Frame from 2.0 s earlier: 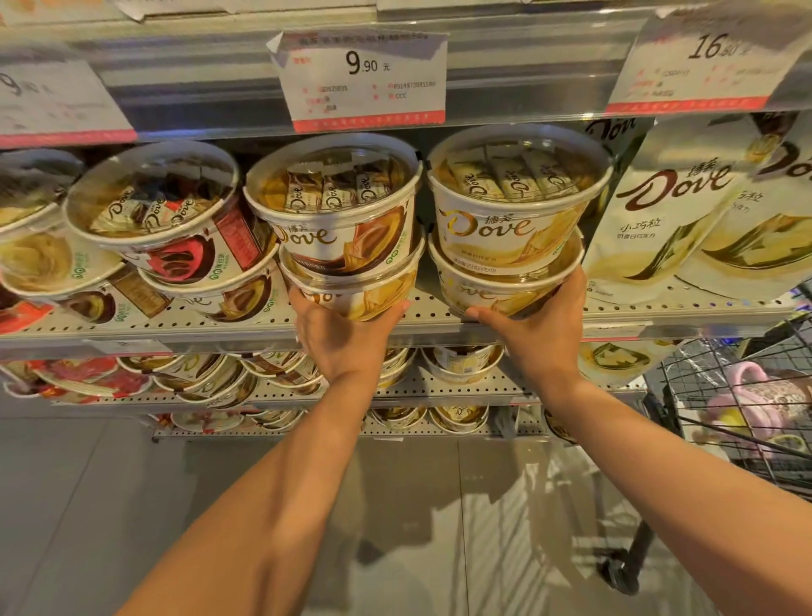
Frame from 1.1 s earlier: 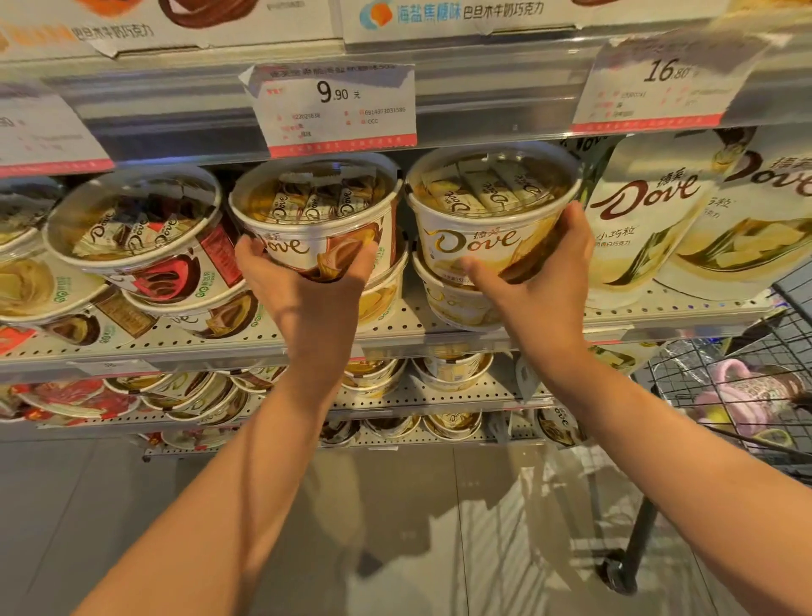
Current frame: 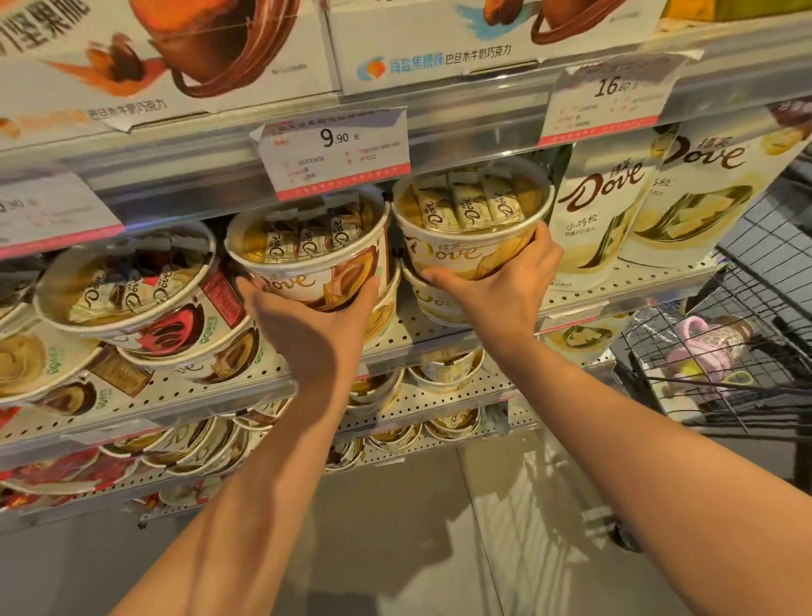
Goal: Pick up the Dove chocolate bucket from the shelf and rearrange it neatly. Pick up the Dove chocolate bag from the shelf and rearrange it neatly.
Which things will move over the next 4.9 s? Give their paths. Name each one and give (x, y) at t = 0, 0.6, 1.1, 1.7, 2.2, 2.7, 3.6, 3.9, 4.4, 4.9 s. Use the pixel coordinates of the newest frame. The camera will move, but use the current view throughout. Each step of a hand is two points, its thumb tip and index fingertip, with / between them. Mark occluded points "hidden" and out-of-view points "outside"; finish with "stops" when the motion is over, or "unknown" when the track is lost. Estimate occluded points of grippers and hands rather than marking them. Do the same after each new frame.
yellow Dove tub: (472, 218) (453, 226) stops
white and yellow Dove bag: (603, 210) (603, 210) (603, 210) (594, 203) (574, 217) (555, 220) (554, 208) stops
white and yellow Dove bag: (704, 184) (704, 184) (704, 184) (688, 187) (673, 191) (683, 192) (672, 176) stops
white and yellow Dove bag: hidden hidden hidden (542, 349) (542, 349) (542, 349) (542, 349) (542, 349) (542, 349) (523, 341)
left hand: (381, 278)/(249, 275) (397, 295)/(320, 280) (580, 284)/(554, 283) (610, 246)/(552, 228) (602, 255)/(560, 230) (591, 265)/(530, 262) (606, 333)/(579, 320) (567, 358)/(550, 359) (555, 370)/(516, 356) (522, 363)/(505, 348)
right hand: (424, 272)/(528, 221) (461, 285)/(530, 217) (708, 231)/(763, 189) (679, 234)/(674, 216) (700, 232)/(686, 206) (710, 232)/(685, 220) (706, 305)/(742, 273) (626, 332)/(655, 307) (586, 343)/(617, 317) (571, 347)/(582, 331)

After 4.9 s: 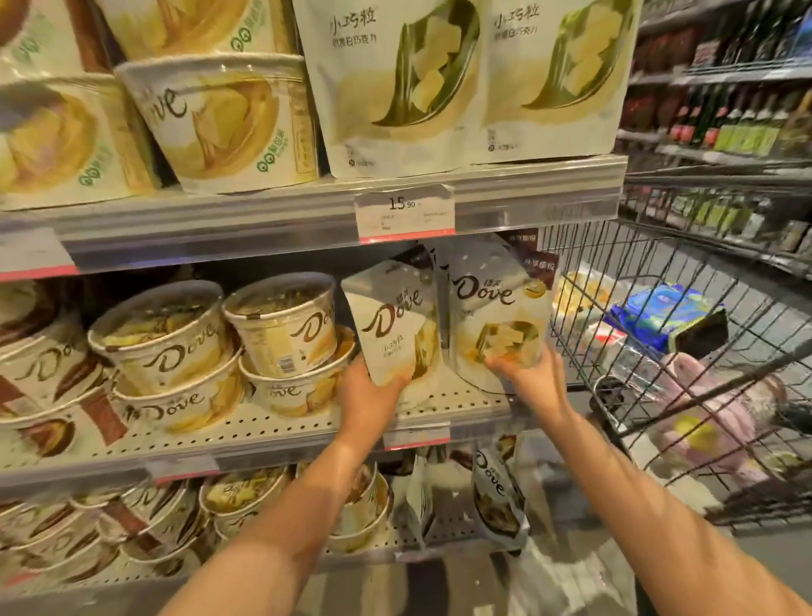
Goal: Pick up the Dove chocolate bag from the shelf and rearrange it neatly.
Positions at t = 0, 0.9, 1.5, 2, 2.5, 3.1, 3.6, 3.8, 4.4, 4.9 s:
white and brown Dove bag: (497, 489) (497, 489) (497, 489) (497, 489) (496, 482) (499, 480) (506, 483) (507, 482) (506, 481) (518, 475)
left hand: (409, 375)/(389, 354) (413, 388)/(381, 361) (397, 406)/(356, 381) (429, 484)/(400, 460) (411, 486)/(404, 470) (432, 504)/(422, 484) (424, 505)/(407, 489) (422, 505)/(407, 486) (402, 510)/(391, 510) (343, 464)/(326, 455)
right hand: (485, 360)/(501, 339) (507, 373)/(522, 341) (511, 382)/(555, 344) (508, 476)/(521, 464) (513, 474)/(515, 465) (497, 502)/(503, 485) (519, 489)/(520, 474) (527, 496)/(519, 484) (518, 487)/(541, 473) (448, 443)/(459, 412)

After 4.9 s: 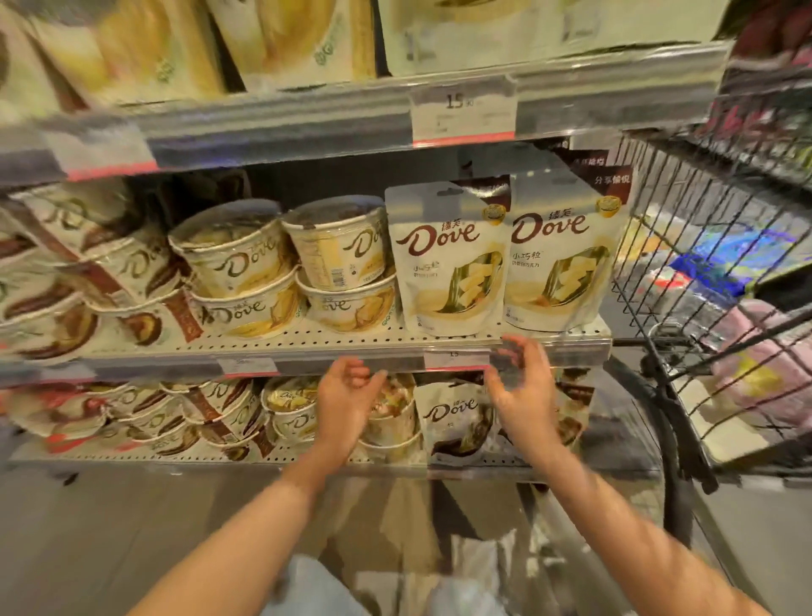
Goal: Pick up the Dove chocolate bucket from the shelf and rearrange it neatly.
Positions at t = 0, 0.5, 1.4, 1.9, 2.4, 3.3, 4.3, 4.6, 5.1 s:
yellow Dove tub: (231, 248) (231, 248) (256, 243) (255, 243) (249, 246) (233, 247) (225, 246) (240, 246) (247, 245)
yellow Dove tub: (337, 241) (337, 241) (331, 240) (327, 241) (336, 241) (334, 240) (334, 241) (350, 241) (372, 240)
yellow Dove tub: (348, 305) (348, 305) (348, 305) (348, 305) (348, 305) (348, 305) (356, 306) (365, 304) (367, 303)
left hand: (384, 376)/(368, 366) (266, 286)/(188, 267) (248, 268)/(177, 231) (251, 271)/(184, 230) (252, 278)/(191, 245) (249, 276)/(175, 237) (268, 319)/(194, 291) (277, 314)/(203, 295) (267, 317)/(208, 293)
right hand: (485, 365)/(498, 337) (347, 294)/(379, 243) (303, 269)/(383, 243) (303, 279)/(364, 251) (305, 276)/(382, 234) (294, 266)/(386, 235) (306, 321)/(387, 287) (307, 319)/(395, 285) (317, 321)/(397, 283)

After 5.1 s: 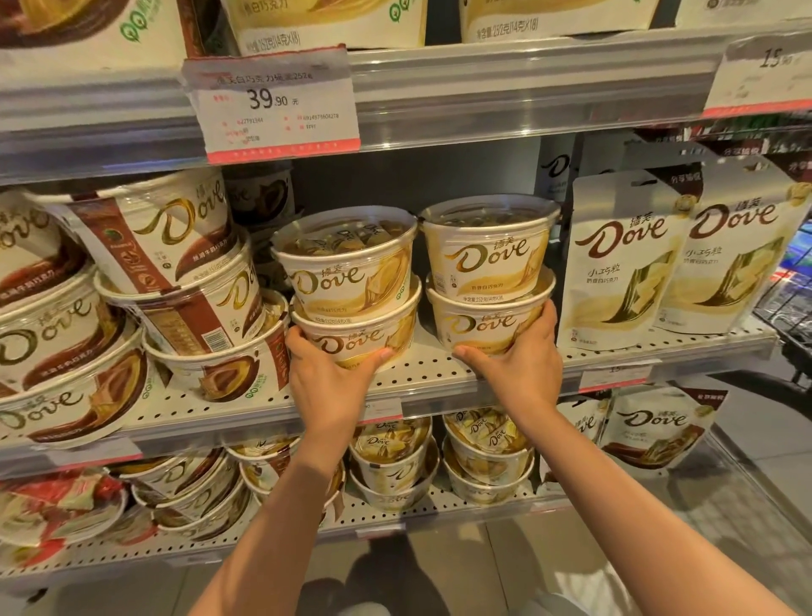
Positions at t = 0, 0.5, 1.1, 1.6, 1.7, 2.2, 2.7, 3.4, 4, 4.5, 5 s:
left hand: (391, 348)/(301, 323) (388, 362)/(299, 316) (427, 469)/(404, 431) (405, 463)/(404, 427) (403, 467)/(401, 431) (420, 469)/(346, 451) (412, 468)/(355, 445) (421, 470)/(346, 449) (422, 471)/(345, 447) (425, 486)/(344, 470) (422, 481)/(357, 452)
right hand: (454, 346)/(546, 293) (454, 351)/(538, 291) (484, 470)/(490, 426) (488, 469)/(475, 425) (495, 478)/(480, 432) (470, 478)/(534, 437) (472, 470)/(531, 438) (465, 466)/(528, 435) (463, 467)/(526, 442) (470, 499)/(534, 463) (462, 484)/(524, 446)

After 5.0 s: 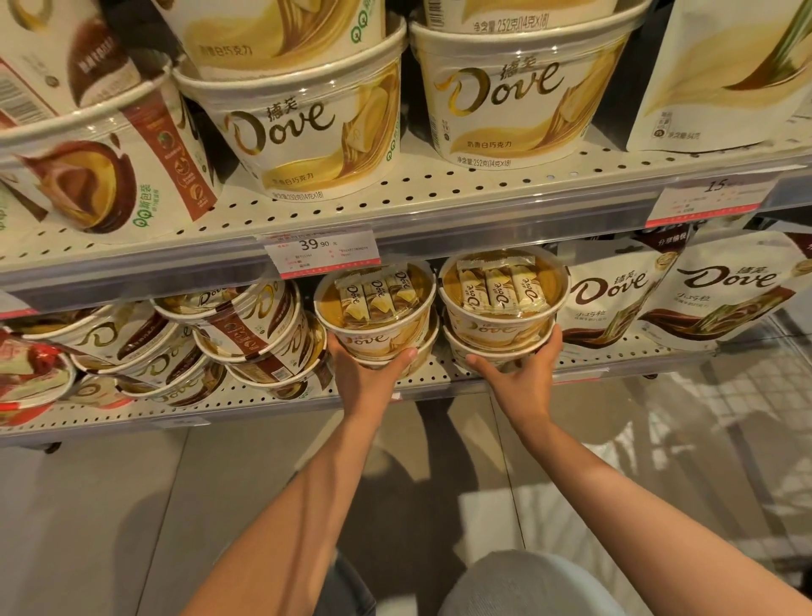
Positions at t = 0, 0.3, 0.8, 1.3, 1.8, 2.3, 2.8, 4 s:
yellow Dove tub: (497, 352) (495, 348) (474, 354) (449, 362) stops
brown and white Dove tub: (4, 34) (4, 34) (4, 34) (4, 34) outside (18, 52) (10, 53) outside
left hand: (416, 350)/(340, 318) (411, 355)/(358, 314) (304, 340)/(283, 342) outside outside outside outside outside
right hand: (464, 352)/(545, 311) (482, 351)/(540, 320) (377, 323)/(408, 313) outside outside outside/(55, 19) outside outside

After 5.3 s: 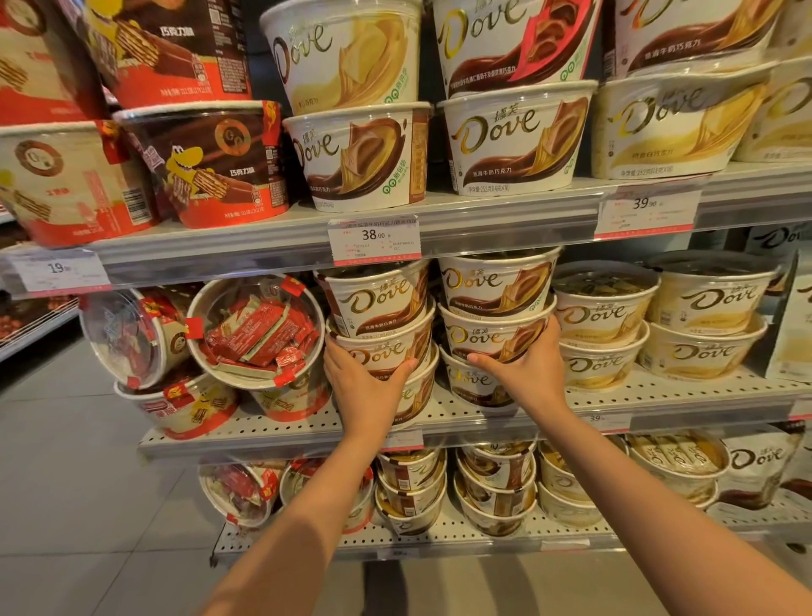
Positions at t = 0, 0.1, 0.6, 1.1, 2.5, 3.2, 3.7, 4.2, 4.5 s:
brown and white Dove tub: (412, 391) (412, 391) (412, 391) (412, 391) (412, 391) (412, 391) (387, 397) stops
left hand: (415, 358)/(324, 332) (414, 358)/(323, 330) (413, 359)/(323, 333) (413, 361)/(327, 329) (369, 371)/(344, 354) (351, 352)/(346, 339) (376, 355)/(350, 339) (414, 390)/(333, 348) (411, 390)/(334, 345)
right hand: (466, 354)/(541, 303) (467, 354)/(541, 303) (467, 353)/(529, 299) (417, 386)/(445, 336) (370, 367)/(439, 308) (359, 362)/(432, 316) (392, 375)/(433, 323) (463, 377)/(542, 328) (465, 374)/(543, 329)

